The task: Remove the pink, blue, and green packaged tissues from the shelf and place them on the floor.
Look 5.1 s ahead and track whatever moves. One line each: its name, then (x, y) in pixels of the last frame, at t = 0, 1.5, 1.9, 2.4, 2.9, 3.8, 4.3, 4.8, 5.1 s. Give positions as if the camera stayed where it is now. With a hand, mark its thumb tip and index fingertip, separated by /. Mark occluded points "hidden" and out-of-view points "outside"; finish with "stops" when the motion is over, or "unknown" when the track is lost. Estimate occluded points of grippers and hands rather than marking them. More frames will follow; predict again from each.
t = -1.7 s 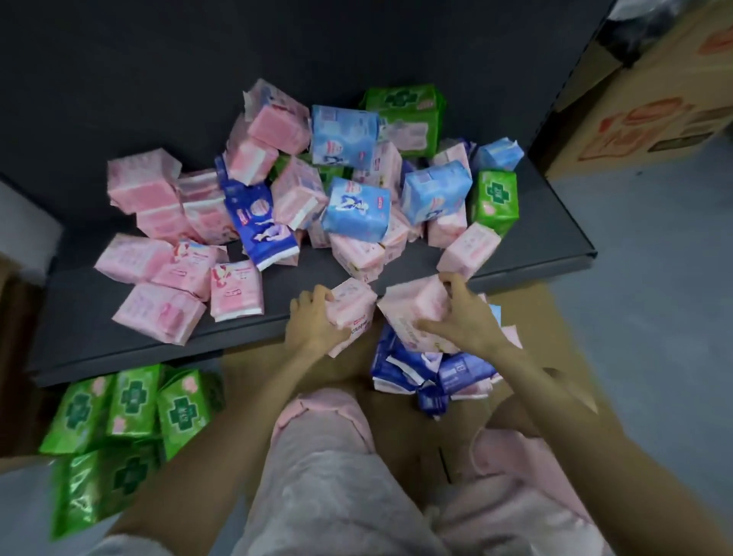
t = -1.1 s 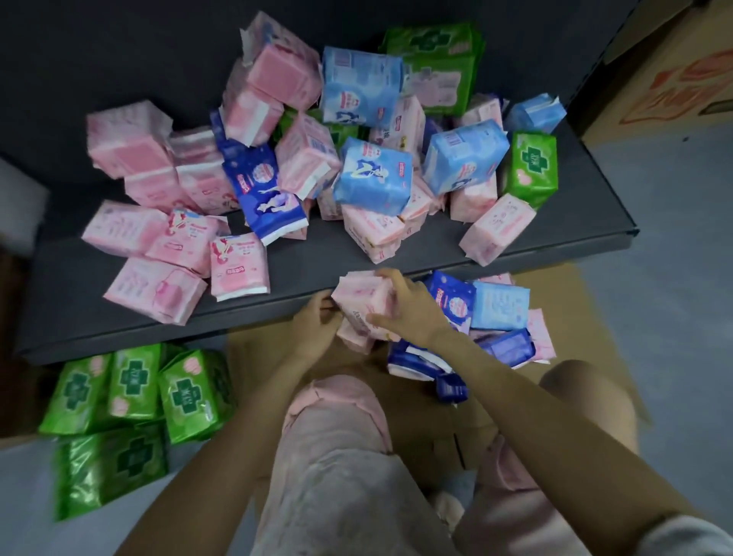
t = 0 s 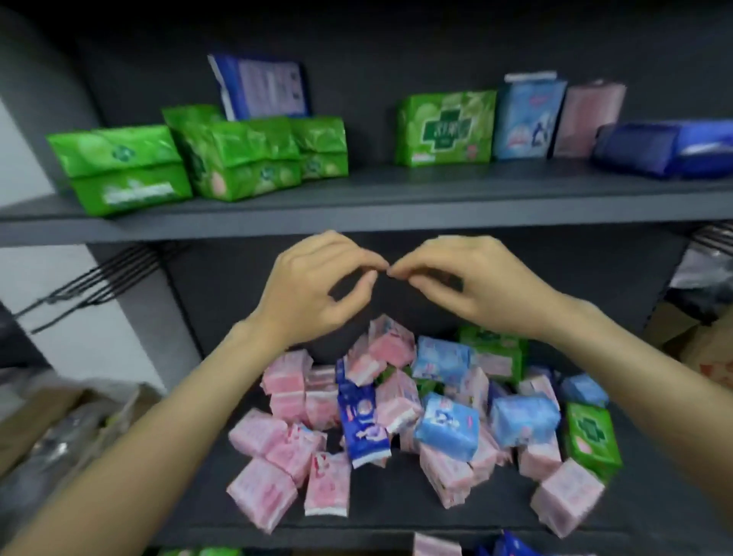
dark blue tissue pack with lilac panel: (260, 88) (330, 70) (344, 49) outside (360, 251) (476, 551) stops
green tissue pack: (321, 147) (321, 147) (344, 121) (406, 119) (571, 229) (496, 504) (346, 531) outside outside
left hand: (370, 264)/(378, 262) (320, 106)/(312, 34) (327, 76)/(315, 27) (363, 42)/outside (310, 259)/(307, 260) (455, 552)/(440, 524) (283, 537)/(304, 520) outside outside
right hand: (414, 276)/(393, 271) (341, 79)/(373, 79) (339, 145)/(364, 98) (404, 144)/(435, 88) (529, 275)/(608, 205) (510, 543)/(535, 503) outside/(369, 517) outside outside

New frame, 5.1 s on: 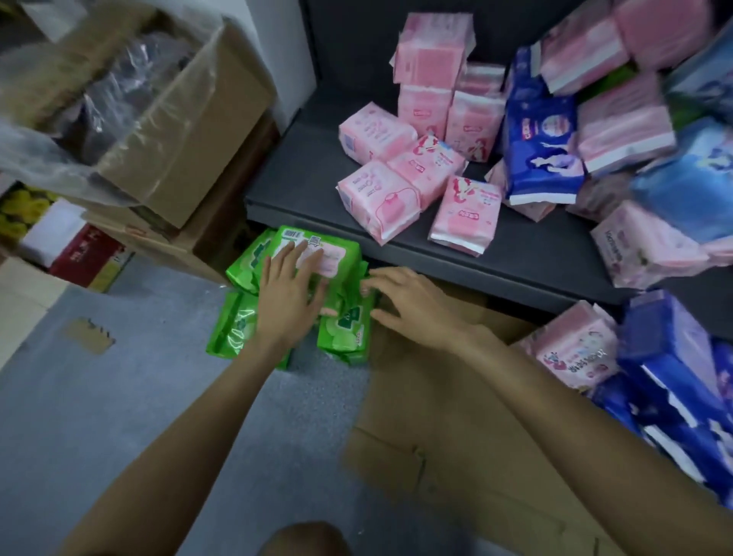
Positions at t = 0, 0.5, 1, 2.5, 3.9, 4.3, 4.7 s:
light blue tissue pack: hidden hidden hidden hidden outside (600, 362) (568, 427)
left hand: (324, 279)/(318, 257) (697, 191)/(717, 179) unknown
right hand: (372, 307)/(362, 275) outside unknown

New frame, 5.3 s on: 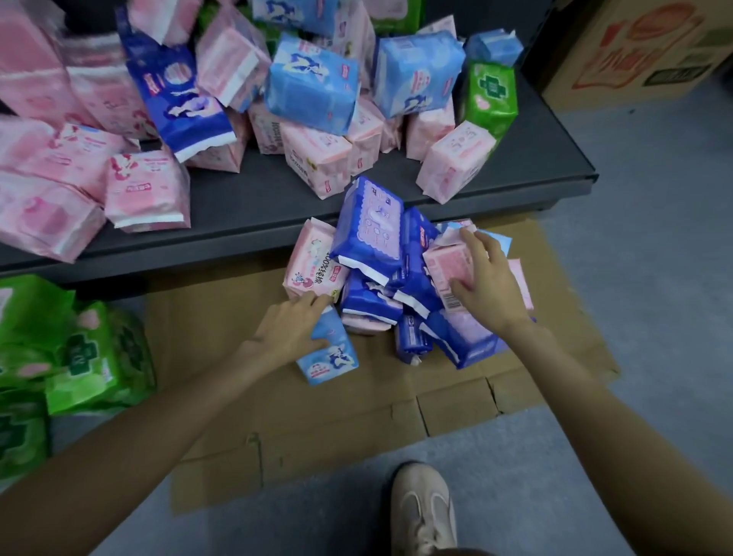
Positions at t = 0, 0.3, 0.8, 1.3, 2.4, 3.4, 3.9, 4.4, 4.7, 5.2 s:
light blue tissue pack: (326, 347) (331, 350) (336, 353) (367, 298) stops
pink tissue pack: (452, 273) (458, 275) (463, 303) (493, 352) stops
left hand: (334, 334)/(330, 295) (336, 324)/(333, 289) (344, 324)/(338, 298) (348, 215)/(345, 220) unknown
right hand: (457, 278)/(465, 229) (464, 289)/(467, 257) (452, 332)/(465, 305) (409, 213)/(404, 203) unknown

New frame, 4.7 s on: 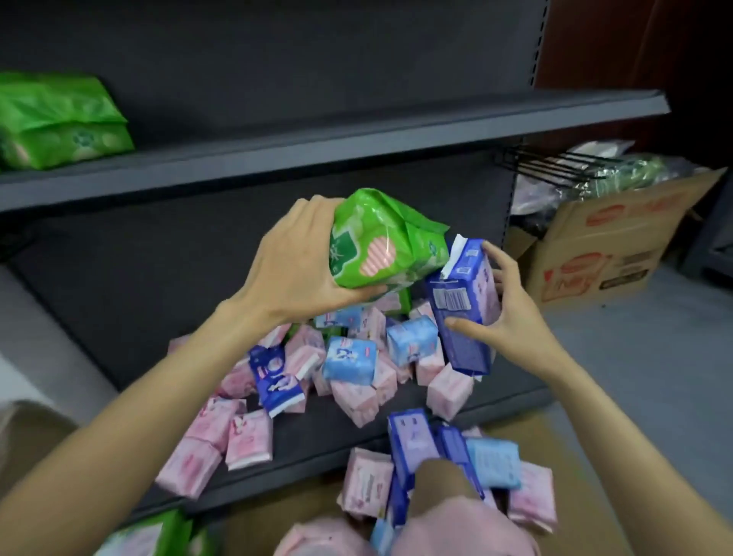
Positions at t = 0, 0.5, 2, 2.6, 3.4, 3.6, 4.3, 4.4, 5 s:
green tissue pack: (384, 241) (363, 387) outside outside outside stops
dark blue tissue pack with lilac panel: (464, 305) (449, 396) outside stops
green tissue pack: (63, 124) (63, 124) (63, 124) (63, 124) (63, 124) (63, 124) (63, 124) (52, 139) (18, 117)
left hand: (386, 281)/(349, 215) (369, 403)/(340, 354) outside/(209, 535) outside outside (60, 487)/(68, 467) outside outside outside
right hand: (445, 325)/(478, 245) (444, 425)/(459, 368) outside/(266, 503) outside outside (135, 509)/(123, 506) (3, 159)/(12, 95) outside outside

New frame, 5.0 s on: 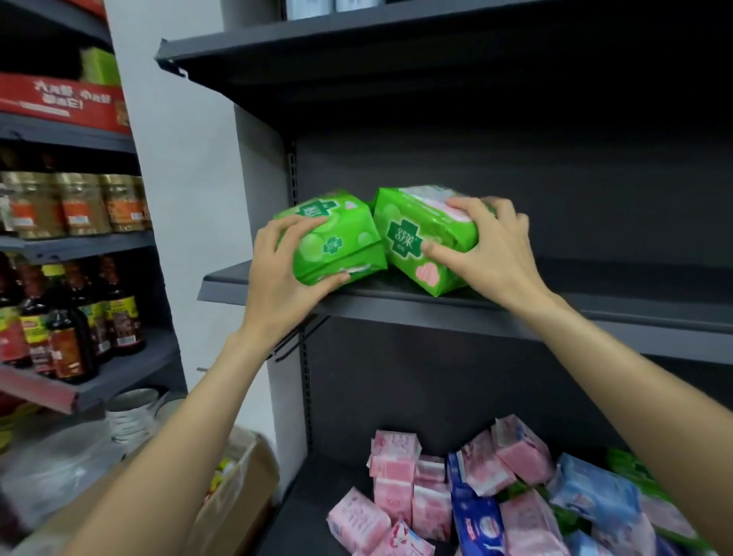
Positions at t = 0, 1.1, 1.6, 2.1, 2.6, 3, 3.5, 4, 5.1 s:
green tissue pack: (332, 238) outside outside outside outside outside stops
green tissue pack: (426, 237) outside outside outside stops
green tissue pack: (415, 252) (415, 252) (415, 252) (415, 252) (415, 252) (415, 252) (415, 252) (408, 223) outside
left hand: (349, 272)/(322, 220) outside outside outside outside (254, 515)/(262, 514) (370, 262)/(360, 227) (400, 226)/(376, 199) outside/(338, 544)
right hand: (423, 241)/(446, 195) outside outside outside outside (310, 541)/(305, 534) (411, 266)/(399, 251) (429, 234)/(413, 191) outside

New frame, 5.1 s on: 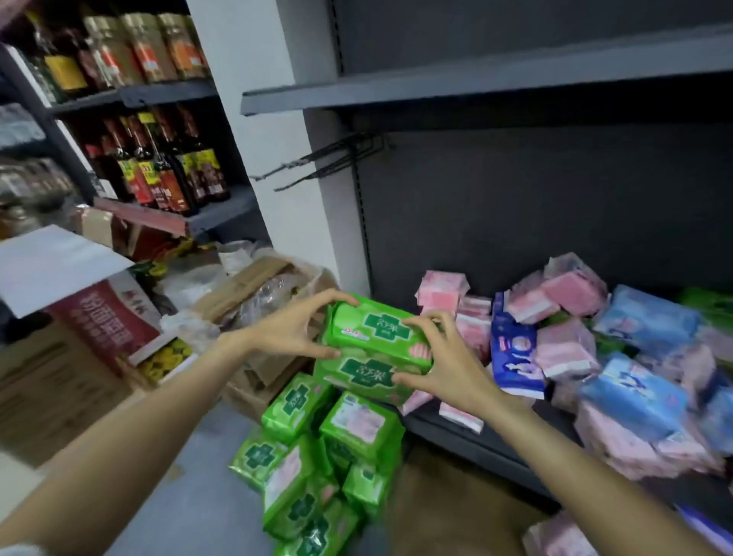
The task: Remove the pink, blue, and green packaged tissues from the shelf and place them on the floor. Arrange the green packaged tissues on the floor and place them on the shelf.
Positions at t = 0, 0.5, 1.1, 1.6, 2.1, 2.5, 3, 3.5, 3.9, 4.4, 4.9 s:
green tissue pack: (295, 487) (295, 487) (295, 487) (304, 516) (316, 507) stops
green tissue pack: (372, 350) (312, 476) (232, 469) (269, 475) (274, 482) stops
dark blue tissue pack with figure print: (518, 358) (518, 358) (518, 358) (518, 358) (518, 358) (518, 358) (518, 358) (519, 354) (514, 373) (457, 519) outside
light blue tissue pack: (636, 397) (636, 397) (636, 397) (636, 397) (636, 397) (636, 397) (636, 397) (617, 395) (612, 439) (500, 528) outside
left hand: (340, 356)/(355, 305) (290, 474)/(293, 425) (228, 445)/(227, 427) (260, 445)/(262, 437) (278, 431)/(284, 428) (426, 406)/(434, 408) (534, 402)/(529, 376) (559, 387)/(522, 336) (529, 391)/(496, 355) outside/(456, 481) (498, 527)/(519, 498)
right hand: (392, 380)/(402, 322) (329, 489)/(333, 434) (254, 484)/(269, 443) (313, 536)/(298, 492) (322, 489)/(320, 481) (463, 467)/(457, 458) (608, 432)/(593, 402) (621, 423)/(639, 368) (601, 454)/(644, 408) (488, 546)/(509, 486) (538, 546)/(545, 517)

